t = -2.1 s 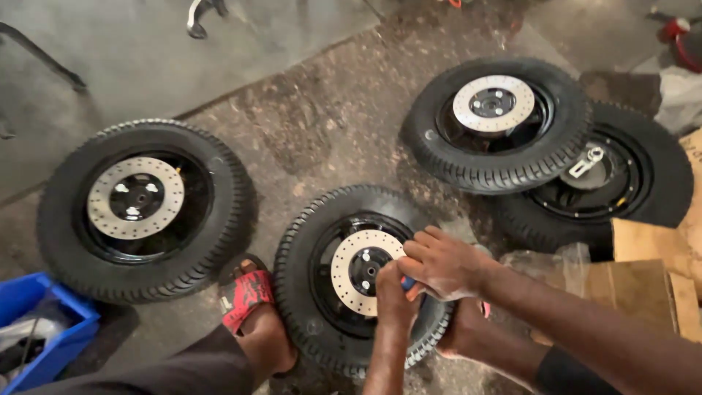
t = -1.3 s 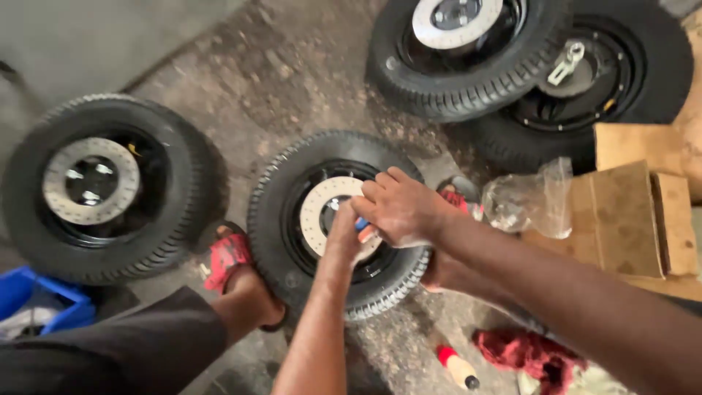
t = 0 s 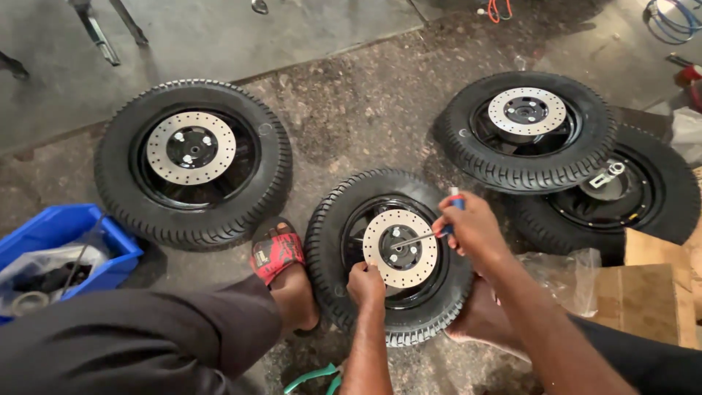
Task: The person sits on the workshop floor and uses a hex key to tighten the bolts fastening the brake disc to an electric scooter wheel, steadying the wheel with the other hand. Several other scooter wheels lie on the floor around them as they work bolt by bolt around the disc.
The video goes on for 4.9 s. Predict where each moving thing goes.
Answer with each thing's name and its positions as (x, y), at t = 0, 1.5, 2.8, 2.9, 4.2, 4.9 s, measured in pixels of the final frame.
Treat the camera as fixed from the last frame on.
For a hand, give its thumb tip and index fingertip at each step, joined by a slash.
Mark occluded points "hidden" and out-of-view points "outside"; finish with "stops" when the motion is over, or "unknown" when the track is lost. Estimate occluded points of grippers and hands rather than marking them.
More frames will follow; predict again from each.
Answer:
blue and red T-handle hex key: (448, 223) (410, 229) (422, 242) (427, 261) (420, 242) (411, 255)
left hand: (372, 262)/(367, 265) (373, 262)/(370, 263) (417, 249)/(415, 246) (418, 251)/(418, 244) (423, 245)/(418, 248) (425, 253)/(423, 248)
right hand: (452, 211)/(450, 206) (416, 244)/(403, 219) (420, 255)/(443, 255) (419, 242)/(442, 262) (415, 257)/(433, 254) (420, 276)/(420, 251)

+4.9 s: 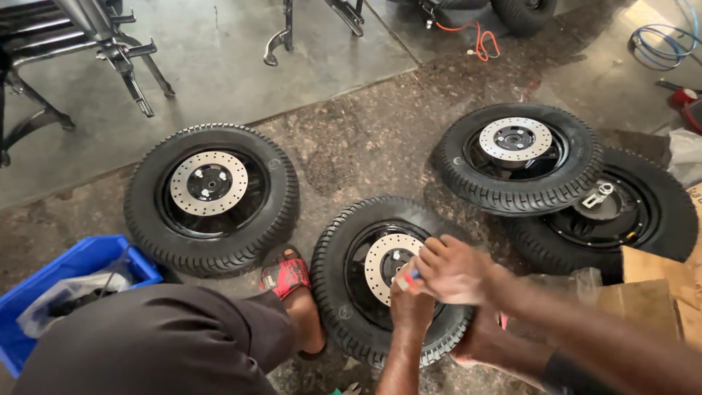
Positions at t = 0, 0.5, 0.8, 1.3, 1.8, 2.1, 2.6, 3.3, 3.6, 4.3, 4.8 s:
blue and red T-handle hex key: (416, 274) (427, 271) (421, 260) (427, 288) (421, 264) (428, 278) (420, 273) (428, 296) (405, 276) (426, 279) (430, 269)
left hand: (429, 272)/(428, 268) (431, 266)/(428, 263) (426, 266)/(417, 257) (428, 272)/(425, 261) (431, 271)/(426, 267) (432, 272)/(427, 270) (427, 271)/(422, 275) (431, 280)/(427, 283) (432, 275)/(427, 265) (439, 272)/(431, 270) (431, 268)/(428, 274)
right hand: (424, 294)/(424, 270) (437, 286)/(413, 239) (419, 280)/(433, 269) (434, 302)/(416, 266) (415, 244)/(429, 265) (438, 290)/(414, 250) (411, 266)/(429, 284) (444, 295)/(419, 282) (413, 297)/(414, 282) (438, 290)/(410, 257) (421, 266)/(435, 278)

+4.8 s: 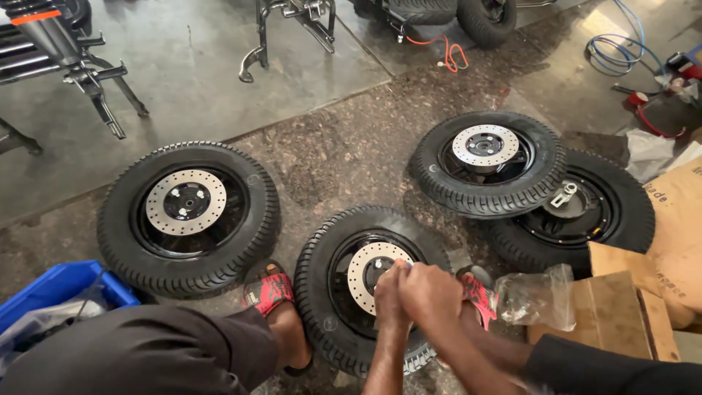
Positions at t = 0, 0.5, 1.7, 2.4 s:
blue and red T-handle hex key: (408, 271) (410, 293) (404, 281) (405, 277)
right hand: (400, 268)/(413, 279) (420, 308)/(400, 269) (417, 293)/(396, 257) (401, 272)/(417, 272)

